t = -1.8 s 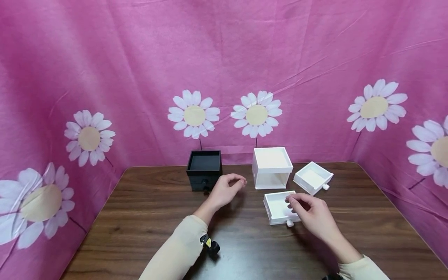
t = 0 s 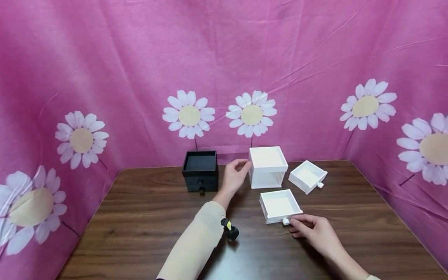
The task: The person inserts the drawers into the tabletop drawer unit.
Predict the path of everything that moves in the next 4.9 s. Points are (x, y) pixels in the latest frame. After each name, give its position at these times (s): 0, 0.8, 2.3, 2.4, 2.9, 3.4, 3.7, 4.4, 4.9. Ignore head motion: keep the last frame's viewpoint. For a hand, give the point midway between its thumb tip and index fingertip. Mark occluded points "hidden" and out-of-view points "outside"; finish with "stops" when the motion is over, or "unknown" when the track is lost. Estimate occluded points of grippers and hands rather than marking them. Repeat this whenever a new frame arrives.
small white drawer with knob: (281, 206) (281, 206) (279, 204) (278, 205) (275, 201) (273, 200) (274, 198) (272, 193) (270, 190)
right hand: (296, 224) (292, 224) (290, 222) (290, 222) (288, 218) (288, 215) (288, 213) (286, 207) (283, 204)

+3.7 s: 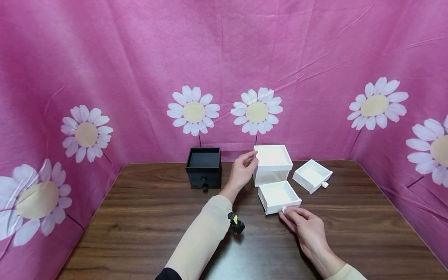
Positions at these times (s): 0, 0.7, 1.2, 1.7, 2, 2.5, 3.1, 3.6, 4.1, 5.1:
small white drawer with knob: (279, 198) (278, 193) (275, 190) (276, 189) (276, 188) (275, 186) (274, 184) (272, 182) stops
right hand: (292, 213) (290, 207) (287, 203) (287, 202) (286, 202) (282, 201) (281, 198) (279, 195) (279, 192) (277, 185)

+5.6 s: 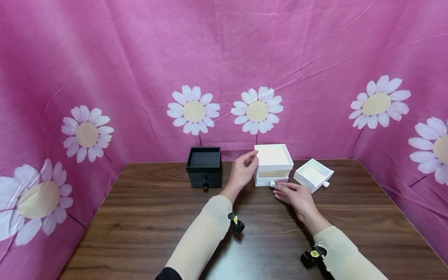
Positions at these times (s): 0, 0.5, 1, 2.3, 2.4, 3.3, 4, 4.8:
right hand: (283, 185) (287, 190) (295, 191) (321, 189) (323, 189) (338, 187) (337, 186) (334, 185)

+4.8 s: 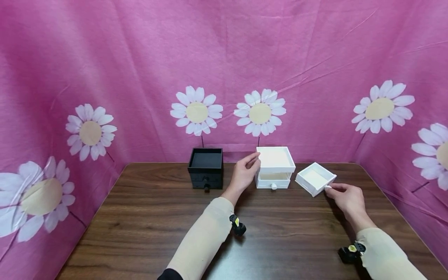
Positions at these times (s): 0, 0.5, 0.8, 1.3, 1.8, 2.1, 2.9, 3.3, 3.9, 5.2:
small white drawer with knob: (316, 179) (317, 179) (318, 180) (320, 182) (320, 184) (318, 186) (308, 188) (302, 189) (295, 189) (281, 185)
right hand: (336, 189) (335, 191) (333, 191) (335, 193) (336, 196) (333, 197) (321, 200) (314, 202) (306, 203) (289, 201)

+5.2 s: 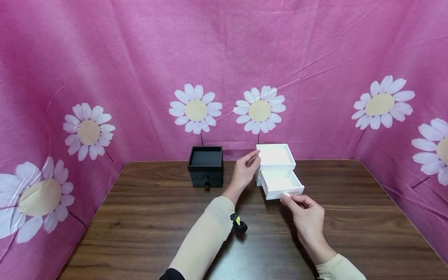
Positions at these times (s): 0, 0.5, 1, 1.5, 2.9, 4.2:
small white drawer with knob: (281, 183) (280, 181) (280, 181) (279, 181) (278, 176) (275, 173)
right hand: (290, 198) (288, 196) (287, 197) (286, 195) (282, 185) (279, 177)

